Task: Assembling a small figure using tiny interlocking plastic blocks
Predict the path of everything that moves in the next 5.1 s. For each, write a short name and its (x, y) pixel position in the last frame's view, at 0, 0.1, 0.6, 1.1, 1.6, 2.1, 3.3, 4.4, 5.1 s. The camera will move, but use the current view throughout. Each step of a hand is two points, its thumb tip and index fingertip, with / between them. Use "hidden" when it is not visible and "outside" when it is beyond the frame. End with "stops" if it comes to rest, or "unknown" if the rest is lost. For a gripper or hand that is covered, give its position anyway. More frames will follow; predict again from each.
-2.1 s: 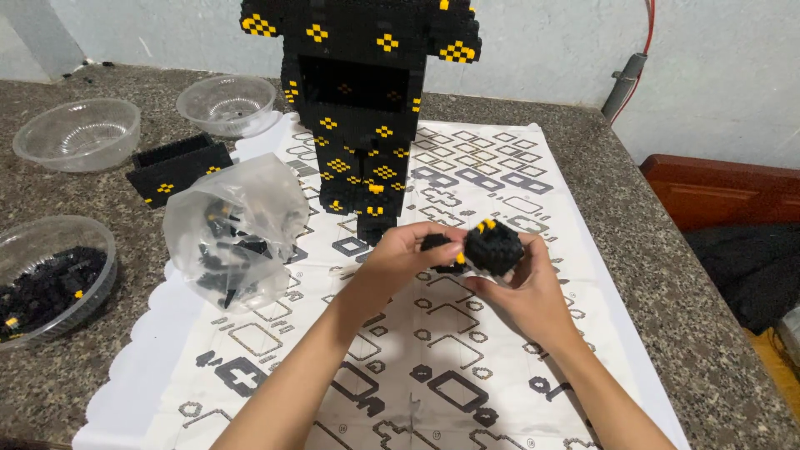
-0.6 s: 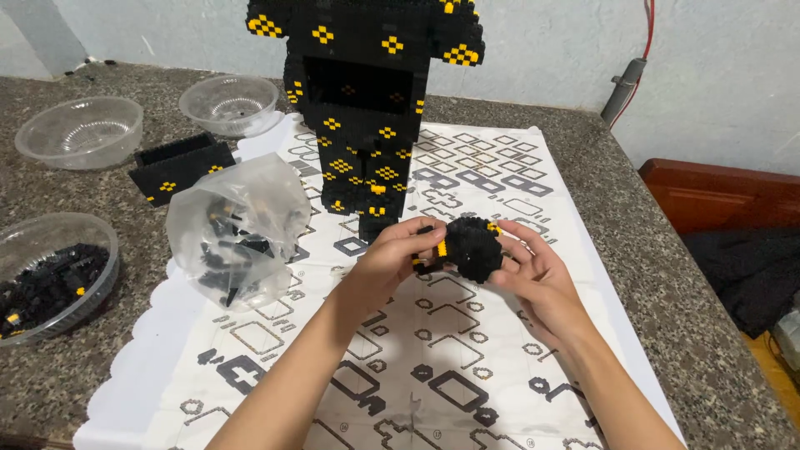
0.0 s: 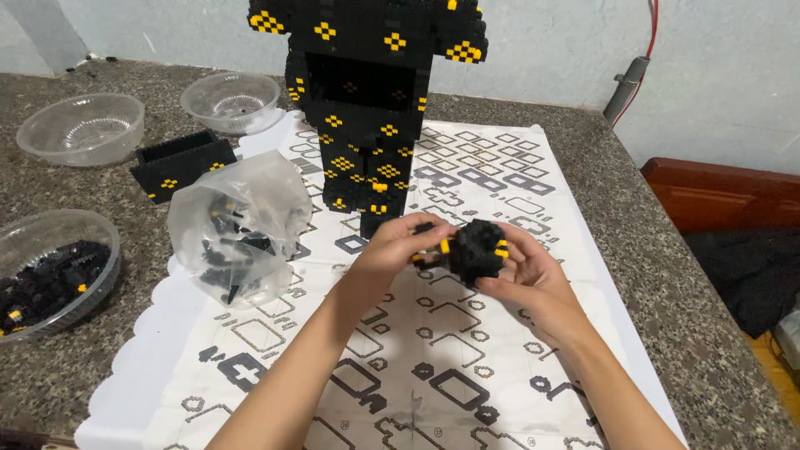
rounded black block assembly with yellow accents: (476, 251) (477, 247) (498, 227) (479, 237) (475, 244) (474, 244) (484, 245) (493, 245) (506, 233)
black and yellow block ring: (431, 247) (426, 233) (429, 238) (446, 241) (454, 224) (465, 232) (467, 243) (455, 218) (429, 247)
left hand: (451, 221)/(455, 227) (436, 215)/(436, 215) (444, 219)/(432, 212) (453, 227)/(448, 219) (459, 254)/(452, 201) (470, 259)/(456, 211) (472, 264)/(474, 225) (456, 239)/(449, 200) (426, 267)/(430, 222)
right hand: (478, 289)/(487, 226) (477, 286)/(488, 222) (492, 257)/(521, 201) (474, 273)/(488, 215) (474, 281)/(486, 220) (465, 282)/(493, 216) (468, 275)/(504, 219) (512, 266)/(493, 219) (525, 251)/(513, 226)

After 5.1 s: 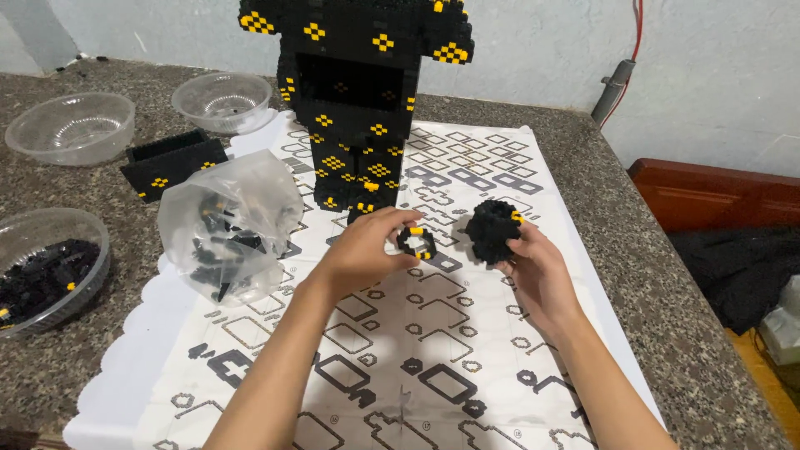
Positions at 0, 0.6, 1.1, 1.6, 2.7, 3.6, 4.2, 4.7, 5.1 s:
rounded black block assembly with yellow accents: (494, 230) (509, 224) (503, 224) (484, 233) (481, 245) (478, 261) (481, 251) stops
black and yellow block ring: (416, 243) (436, 275) stops
thin black block ring with yellow bits: hidden (488, 251) (481, 274) hidden hidden hidden hidden (446, 246) (446, 246)
left hand: (414, 264)/(418, 219) (437, 289)/(449, 258) (480, 293)/(480, 275) (472, 252)/(470, 248) (458, 252)/(468, 223) (457, 252)/(482, 227) (463, 242)/(475, 228) (432, 239)/(437, 231) (366, 241)/(366, 185)
right hand: (512, 248)/(500, 224) (523, 235)/(520, 220) (520, 242)/(515, 219) (491, 262)/(506, 219) (470, 281)/(494, 219) (445, 291)/(478, 223) (500, 240)/(490, 211) (509, 234)/(498, 208) (506, 236)/(495, 212)

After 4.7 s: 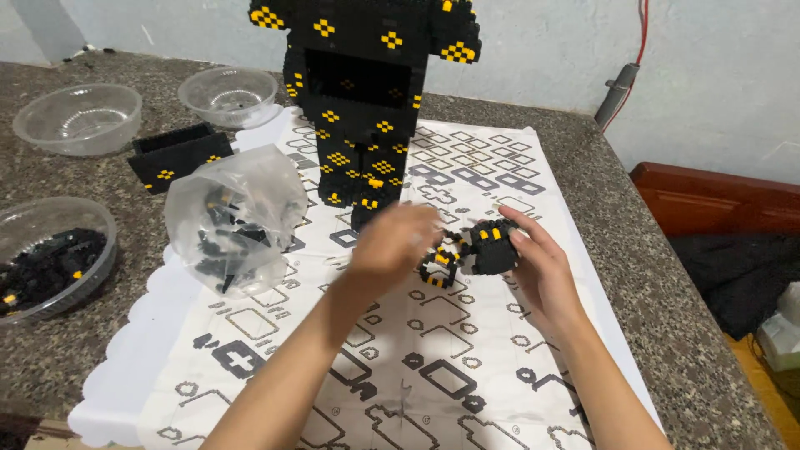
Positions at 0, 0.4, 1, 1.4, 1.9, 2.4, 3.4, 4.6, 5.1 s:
rounded black block assembly with yellow accents: (491, 247) (487, 248) (483, 250) (476, 253) (475, 254) (472, 262) (483, 263) (494, 266) (491, 261)
foot-shaped black block assembly with yellow flower: (371, 205) (371, 208) (376, 211) (379, 214) stops
left hand: (435, 236)/(440, 228) (369, 236)/(370, 181) (398, 245)/(360, 198) (396, 249)/(360, 200) (412, 226)/(380, 170) (463, 255)/(466, 256) (461, 263)/(470, 251) (495, 289)/(494, 272) (491, 280)/(489, 260)
right hand: (512, 232)/(501, 206) (509, 234)/(497, 210) (504, 238)/(493, 216) (498, 246)/(488, 226) (500, 249)/(488, 227) (492, 248)/(473, 230) (474, 267)/(476, 227) (520, 269)/(476, 227) (507, 268)/(475, 223)

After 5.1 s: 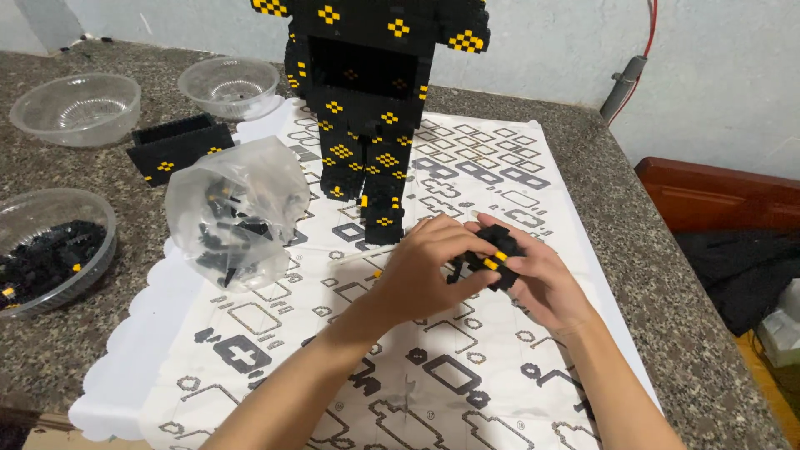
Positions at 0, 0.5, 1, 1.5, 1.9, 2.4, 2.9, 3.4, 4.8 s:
rounded black block assembly with yellow accents: (496, 256) (487, 255) (486, 260) (488, 257) (485, 265) (490, 254) (484, 264) (484, 259) (483, 265)
left hand: (497, 275)/(495, 255) (473, 255)/(476, 251) (468, 256)/(468, 254) (471, 253)/(474, 253) (468, 257)/(466, 261) (468, 251)/(476, 244) (466, 259)/(462, 262) (463, 245)/(468, 246) (466, 249)/(469, 247)
right hand: (512, 263)/(480, 218) (487, 265)/(482, 226) (483, 269)/(486, 231) (483, 267)/(486, 229) (481, 268)/(482, 232) (485, 254)/(488, 219) (479, 272)/(482, 238) (479, 262)/(485, 229) (473, 273)/(478, 235)

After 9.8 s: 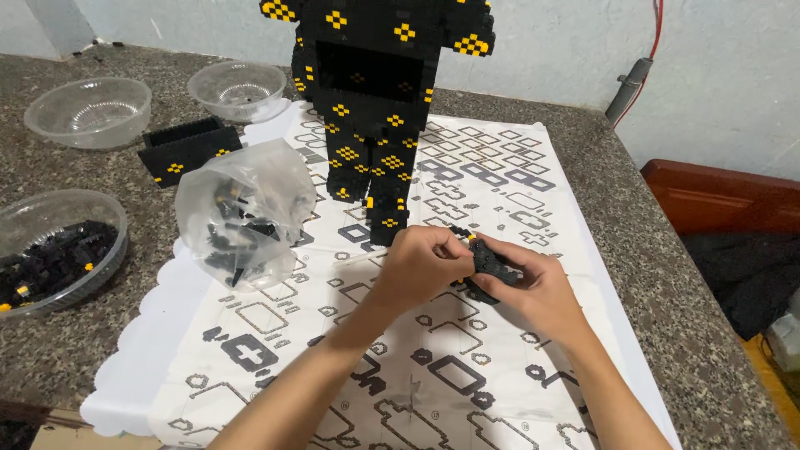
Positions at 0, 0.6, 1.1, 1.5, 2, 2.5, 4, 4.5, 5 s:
rounded black block assembly with yellow accents: (490, 269) (495, 269) (497, 263) (490, 268) (508, 242) (506, 251) (493, 258) (495, 257) (501, 257)
left hand: (475, 258)/(471, 258) (469, 252)/(474, 249) (475, 246)/(473, 255) (468, 258)/(468, 255) (485, 248)/(493, 226) (488, 248)/(496, 228) (479, 270)/(490, 241) (486, 266)/(494, 248) (488, 269)/(497, 241)
right hand: (479, 280)/(480, 237) (484, 276)/(488, 236) (483, 270)/(493, 231) (478, 274)/(487, 237) (490, 264)/(511, 214) (484, 276)/(528, 194) (513, 231)/(475, 258) (520, 234)/(478, 263) (537, 228)/(474, 269)

